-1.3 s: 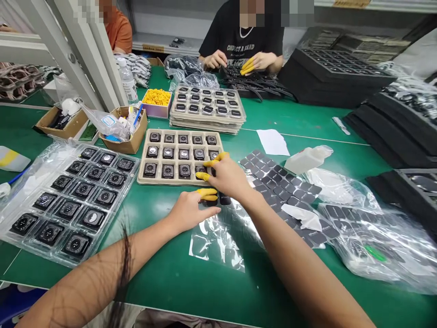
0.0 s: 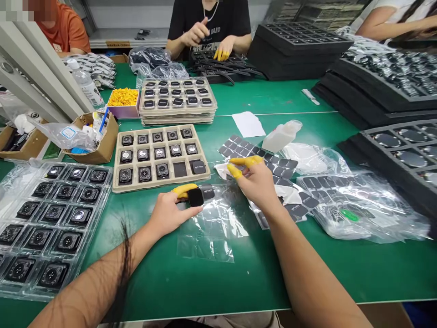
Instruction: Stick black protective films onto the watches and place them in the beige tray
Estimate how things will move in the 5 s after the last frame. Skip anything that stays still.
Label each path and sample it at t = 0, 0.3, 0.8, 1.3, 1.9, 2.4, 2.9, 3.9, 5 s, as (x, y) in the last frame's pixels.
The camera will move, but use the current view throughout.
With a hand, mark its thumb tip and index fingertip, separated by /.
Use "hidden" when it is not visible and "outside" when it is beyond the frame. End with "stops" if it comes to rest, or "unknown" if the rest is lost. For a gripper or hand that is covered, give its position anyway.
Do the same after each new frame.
black square smartwatch: (195, 197) (195, 195) (192, 193) (192, 192) (196, 199) (197, 199) (197, 198) (183, 171) hidden
small white wiping cloth: (223, 170) (222, 173) (211, 178) (216, 178) (220, 178) stops
black protective film: (208, 193) (208, 193) (208, 193) (205, 190) (193, 195) (196, 198) (196, 198) (182, 171) hidden
left hand: (202, 209)/(198, 189) (201, 208)/(196, 187) (199, 205)/(195, 187) (200, 204)/(192, 185) (198, 208)/(197, 187) (199, 208)/(197, 187) (198, 208)/(197, 188) (201, 208)/(197, 199) (195, 206)/(195, 203)
right hand: (225, 171)/(226, 166) (217, 176)/(214, 174) (209, 181)/(207, 178) (207, 187)/(207, 186) (198, 195)/(201, 191) (197, 195)/(199, 190) (196, 194)/(198, 190) (189, 164)/(189, 165) (166, 179)/(164, 174)

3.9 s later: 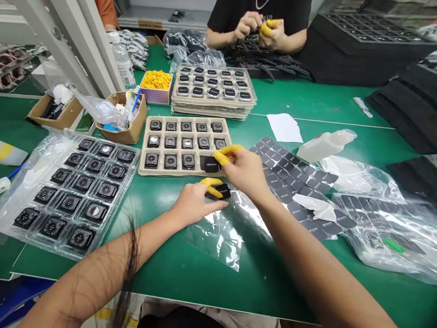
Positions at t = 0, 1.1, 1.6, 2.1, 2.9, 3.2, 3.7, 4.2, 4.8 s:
black square smartwatch: (188, 161) (188, 164) (219, 190) (220, 192) (225, 197) (220, 194) (220, 191) (222, 194) (227, 201)
small white wiping cloth: (249, 177) (249, 177) (249, 177) (249, 177) (266, 173) (228, 198) (223, 190) (260, 177) (260, 180)
left hand: (227, 205)/(222, 195) (220, 201)/(220, 199) (225, 202)/(219, 192) (227, 203)/(221, 183) (231, 212)/(227, 189) (225, 206)/(227, 185) (226, 203)/(223, 183) (227, 206)/(225, 184) (229, 210)/(231, 190)
right hand: (220, 158)/(219, 159) (195, 169)/(194, 164) (218, 188)/(215, 184) (225, 186)/(221, 187) (263, 172)/(262, 169) (230, 192)/(225, 189) (235, 180)/(232, 179) (258, 173)/(254, 168) (240, 180)/(237, 180)

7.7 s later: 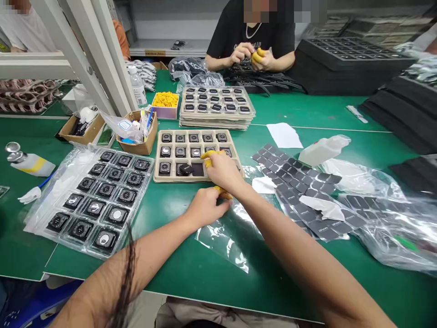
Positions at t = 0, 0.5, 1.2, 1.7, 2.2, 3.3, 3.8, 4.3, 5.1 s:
black square smartwatch: (186, 169) hidden hidden (200, 168) (199, 169) hidden (203, 169) stops
black square smartwatch: (180, 169) (180, 169) (180, 169) (180, 169) (180, 169) (180, 169) (180, 168) (189, 166) (236, 196)
nearly empty clear backing sheet: (225, 239) (225, 239) (225, 239) (225, 239) (225, 239) (250, 178) hidden hidden hidden
clear plastic sleeve: hidden hidden hidden hidden hidden (263, 219) (276, 255) (289, 274) (313, 254)
left hand: (230, 201)/(228, 202) (225, 200)/(226, 203) (234, 199)/(228, 199) (232, 202)/(237, 198) (232, 202)/(233, 202) (229, 187)/(222, 174) (181, 167)/(177, 155) (190, 175)/(190, 173) (244, 209)/(239, 193)
right hand: (211, 164)/(204, 159) (179, 166)/(181, 157) (192, 154)/(193, 150) (207, 164)/(203, 162) (199, 170)/(199, 164) (259, 191)/(265, 165) (250, 215)/(248, 187) (233, 199)/(231, 195) (243, 192)/(240, 189)

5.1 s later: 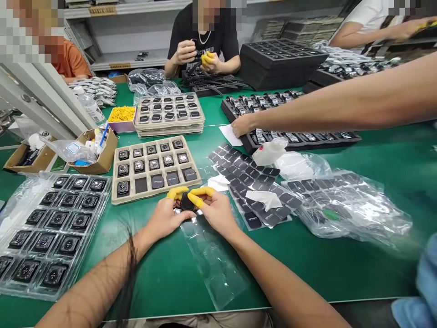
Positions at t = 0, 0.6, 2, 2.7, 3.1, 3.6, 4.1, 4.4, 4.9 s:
black square smartwatch: (187, 202) (179, 192) (180, 199) (164, 220) (180, 216) (193, 243) (196, 268) (194, 239) (192, 239)
clear sheet of black films: (242, 199) hidden (191, 239) (187, 247) (183, 253) (168, 263) (166, 266) stops
clear plastic sleeve: (214, 258) (214, 258) (214, 258) (214, 258) (214, 258) (204, 235) (213, 272) (212, 256) (211, 269)
small white wiping cloth: (218, 183) (215, 185) (214, 190) (216, 185) (242, 172) (236, 174) stops
left hand: (195, 214)/(191, 198) (188, 202)/(177, 185) (186, 210)/(176, 191) (159, 231)/(169, 217) (179, 228)/(183, 210) (187, 253)/(198, 238) (190, 283)/(200, 265) (192, 251)/(199, 235) (190, 249)/(196, 233)
right hand: (189, 198)/(189, 196) (215, 189)/(217, 181) (211, 270)/(213, 258) (212, 194)/(219, 179) (249, 171)/(250, 168) (205, 218)/(209, 200) (216, 259)/(213, 232) (210, 228)/(210, 208) (206, 240)/(205, 217)

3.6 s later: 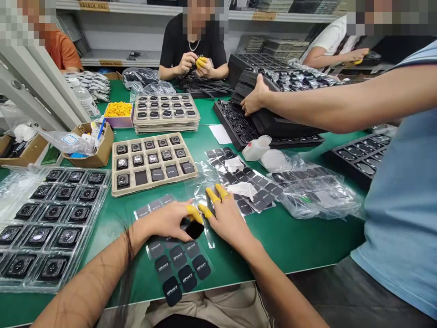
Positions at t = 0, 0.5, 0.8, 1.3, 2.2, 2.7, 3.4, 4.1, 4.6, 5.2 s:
black square smartwatch: (195, 229) (199, 250) (195, 225) (193, 225) (180, 191) (184, 196) (148, 169) (171, 193) stops
clear sheet of black films: (172, 248) (171, 251) (170, 250) (171, 250) (171, 250) (171, 250) (168, 248) (181, 221) stops
clear plastic sleeve: (209, 214) (218, 245) (214, 235) (212, 248) (211, 226) (215, 229) stops
left hand: (189, 238)/(199, 223) (194, 263)/(202, 246) (194, 236)/(200, 220) (192, 234)/(198, 219) (184, 201)/(180, 187) (192, 207)/(184, 190) (160, 175)/(145, 162) (180, 203)/(171, 186) (177, 196)/(167, 185) (176, 197)/(165, 184)
right hand: (204, 207)/(206, 191) (215, 242)/(212, 217) (208, 216)/(207, 198) (205, 226)/(203, 206) (196, 191)/(196, 173) (203, 237)/(196, 224) (159, 227)/(160, 198) (188, 183)/(191, 171) (193, 180)/(194, 173) (193, 179)/(193, 176)

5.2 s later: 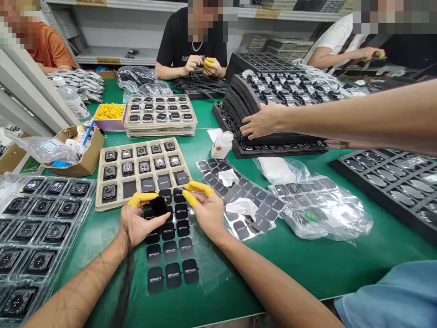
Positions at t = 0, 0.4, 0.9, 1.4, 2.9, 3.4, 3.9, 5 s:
black square smartwatch: (158, 206) (161, 207) (155, 203) (157, 200) (169, 209) (171, 210) (148, 181) (124, 191)
black square smartwatch: (109, 193) (109, 193) (109, 193) (109, 193) (109, 193) (109, 193) (109, 193) (163, 203)
clear sheet of black films: (171, 239) (170, 238) (170, 236) (170, 249) stops
black protective film: (180, 195) (180, 196) (179, 193) (207, 195) (168, 209) (170, 210) (147, 181) (124, 191)
left hand: (166, 213)/(154, 198) (168, 215)/(158, 200) (166, 212)/(152, 194) (167, 209)/(155, 192) (173, 218)/(169, 200) (174, 220)/(170, 201) (174, 223)/(170, 205) (173, 221)/(166, 192)
right hand: (185, 194)/(186, 189) (183, 194)/(188, 187) (183, 191)/(182, 188) (202, 198)/(204, 193) (169, 206)/(175, 201) (166, 201)/(171, 191) (141, 185)/(145, 177) (162, 204)/(164, 193)

